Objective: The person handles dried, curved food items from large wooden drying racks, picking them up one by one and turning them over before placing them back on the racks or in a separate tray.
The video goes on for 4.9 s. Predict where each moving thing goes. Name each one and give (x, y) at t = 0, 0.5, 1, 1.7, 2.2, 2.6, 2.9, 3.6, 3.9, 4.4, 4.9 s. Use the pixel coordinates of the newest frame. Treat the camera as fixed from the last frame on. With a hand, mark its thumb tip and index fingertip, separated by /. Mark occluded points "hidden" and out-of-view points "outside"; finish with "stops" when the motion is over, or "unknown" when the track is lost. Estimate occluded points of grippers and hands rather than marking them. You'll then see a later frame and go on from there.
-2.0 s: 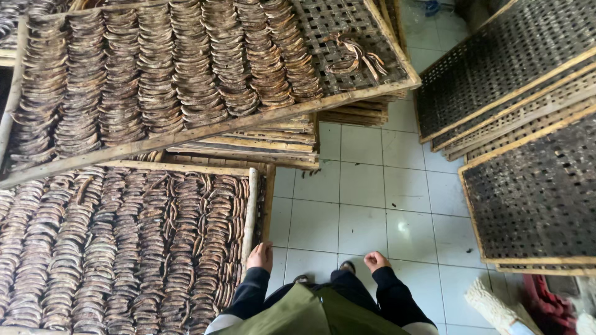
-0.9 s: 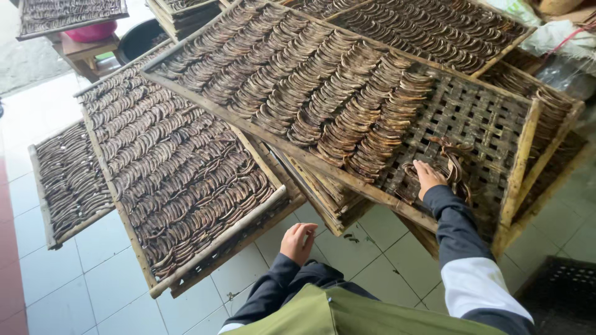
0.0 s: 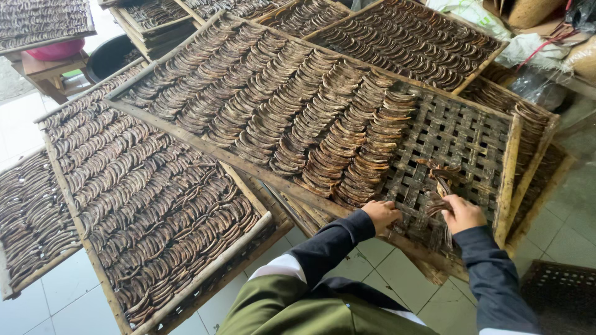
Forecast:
long curved dried banana slice: (437, 206) (466, 169) (423, 175) (404, 174) (400, 187) (413, 174) (408, 182) (396, 185) (391, 192) (400, 193) (400, 193)
small bunch of dried banana slices: (441, 190) (430, 185) (411, 176) (419, 195) (405, 205) (411, 199) (409, 174) (394, 199) (387, 207) (396, 195) (392, 194)
pale arched dried banana slice: hidden (465, 157) (467, 187) (473, 166) stops
left hand: (388, 223)/(400, 217) (389, 187)/(389, 179) (384, 193)/(383, 182) (361, 192)/(359, 183) (363, 205)/(362, 197) (379, 193)/(375, 178) (392, 198)/(389, 187) (361, 190)/(356, 185) (362, 198)/(357, 194) (363, 185)/(357, 178) (368, 191)/(365, 182)
right hand: (446, 209)/(446, 199) (431, 179)/(438, 171) (395, 194)/(401, 189) (406, 203)/(407, 202) (399, 218)/(399, 212) (407, 211)/(404, 205) (401, 188)/(401, 182) (387, 211)/(386, 205) (385, 216)/(388, 211) (394, 205)/(393, 196) (386, 204)/(389, 197)

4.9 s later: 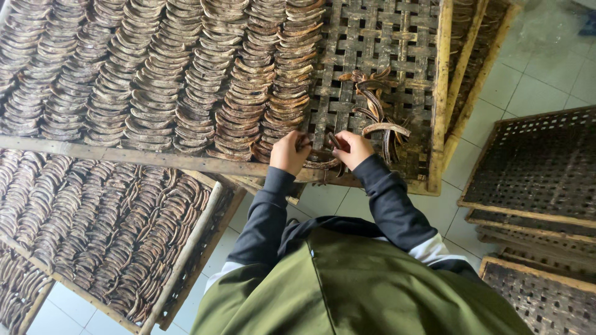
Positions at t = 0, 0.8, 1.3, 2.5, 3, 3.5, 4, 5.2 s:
small bunch of dried banana slices: (334, 142) (352, 131) (323, 138) (322, 145) (329, 160) (335, 169) stops
pale arched dried banana slice: (386, 127) (386, 127) (386, 127) (386, 127) (386, 127) (385, 133) (335, 146) (336, 162)
bunch of dark dried banana slices: (391, 146) (391, 146) (391, 146) (391, 146) (391, 146) (391, 146) (391, 146) (454, 114)
left hand: (309, 146)/(303, 137) (312, 133)/(311, 128) (334, 147)/(324, 132) (303, 138)/(296, 125) (315, 155)/(317, 148) (312, 145)/(310, 137) (310, 134)/(306, 131) (400, 161)/(392, 141)
right hand: (333, 151)/(334, 142) (347, 135)/(347, 134) (333, 144)/(334, 135) (330, 154)/(335, 135) (343, 160)/(341, 156) (397, 139)/(395, 132) (344, 146)/(343, 143) (423, 145)/(435, 129)

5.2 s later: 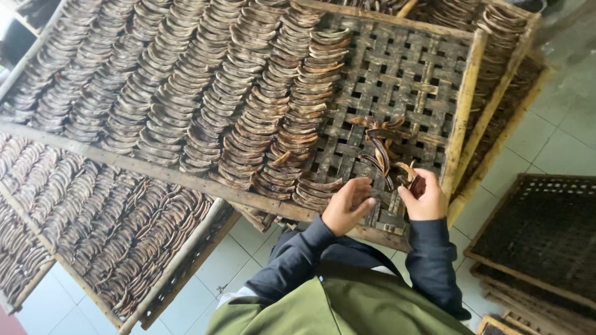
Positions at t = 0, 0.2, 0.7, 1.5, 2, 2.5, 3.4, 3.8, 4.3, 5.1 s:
bunch of dark dried banana slices: (407, 175) (357, 172) (273, 152) (262, 150) (264, 160) (262, 158) (290, 158) (274, 152) (289, 171) (302, 153)
left hand: (372, 201)/(367, 179) (370, 204)/(366, 172) (285, 160)/(286, 147) (280, 158)/(285, 148) (292, 168)/(290, 153) (277, 163)/(276, 153) (300, 164)/(298, 144) (288, 159)/(282, 137) (300, 179)/(302, 165) (305, 156)/(311, 150)
right hand: (401, 188)/(415, 173) (363, 186)/(371, 167) (331, 178)/(335, 170) (316, 189)/(315, 182) (308, 187)/(308, 178) (317, 188)/(312, 179) (310, 170)/(312, 149) (313, 164)/(315, 163) (320, 183)/(319, 177) (316, 164)/(315, 149)

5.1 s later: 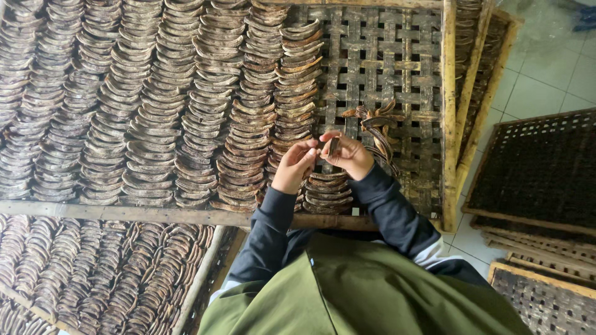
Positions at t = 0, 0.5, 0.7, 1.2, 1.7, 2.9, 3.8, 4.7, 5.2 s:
bunch of dark dried banana slices: (314, 151) (306, 151) (312, 158) (310, 144) (329, 150) (337, 140) (332, 159) stops
thin brown dried banana slice: (376, 154) hidden hidden hidden hidden hidden (376, 146) (332, 135) (325, 139)
left hand: (311, 152)/(315, 145) (314, 153)/(305, 140) (317, 161)/(310, 147) (302, 142)/(309, 133) (328, 154)/(329, 134) (328, 142)/(324, 123) (325, 144)/(329, 134) (316, 137)/(316, 126) (319, 145)/(322, 134)
right hand: (326, 158)/(322, 144) (340, 152)/(336, 149) (340, 163)/(339, 158) (336, 156)/(340, 144) (342, 149)/(340, 142) (346, 149)/(336, 141) (375, 144)/(381, 144) (338, 147)/(341, 136) (331, 148)/(330, 143)

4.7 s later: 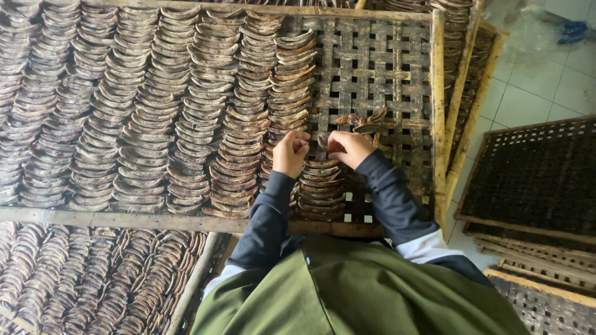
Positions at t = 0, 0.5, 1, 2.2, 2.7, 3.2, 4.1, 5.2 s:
thin brown dried banana slice: (323, 144) (317, 149) (325, 159) (325, 159) (325, 159) (325, 159) (325, 159) hidden
blackish dried banana slice: (370, 129) (370, 129) (364, 126) (328, 141) (330, 153) (330, 153) (330, 153) hidden
short brown dried banana slice: hidden hidden hidden (386, 119) (384, 123) (377, 118) (337, 133) (323, 148)
left hand: (307, 147)/(307, 136) (310, 155)/(313, 144) (313, 156)/(317, 152) (294, 156)/(295, 142) (261, 197)/(259, 189) (266, 199)/(264, 190) stops
right hand: (330, 156)/(332, 145) (322, 157)/(322, 152) (361, 129)/(365, 125) (334, 141)/(329, 138) (383, 140)/(395, 126) (390, 126)/(391, 116) (338, 136)/(333, 132) (320, 147)/(323, 139)

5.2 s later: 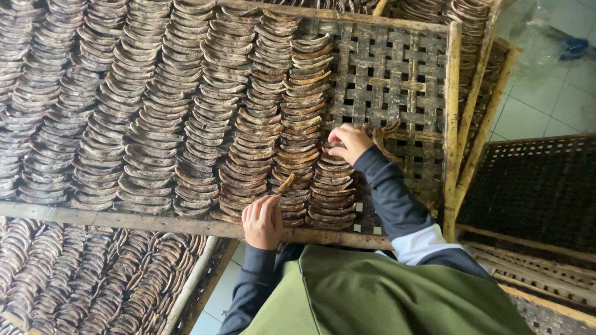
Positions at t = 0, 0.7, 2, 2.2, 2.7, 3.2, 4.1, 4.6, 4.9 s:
reddish curved dried banana slice: (381, 144) (381, 144) (330, 142) (339, 147) stops
tan curved dried banana slice: (393, 152) (393, 152) hidden hidden (393, 139) (354, 132) (340, 140) (334, 139) (345, 144)
right hand: (328, 151)/(332, 142) (335, 150)/(334, 130) (340, 146)/(335, 141) (350, 140)/(346, 134) (393, 153)/(400, 138) (364, 135)/(360, 127) (342, 141)/(343, 131) (340, 136)/(338, 130) (395, 146)/(398, 140)

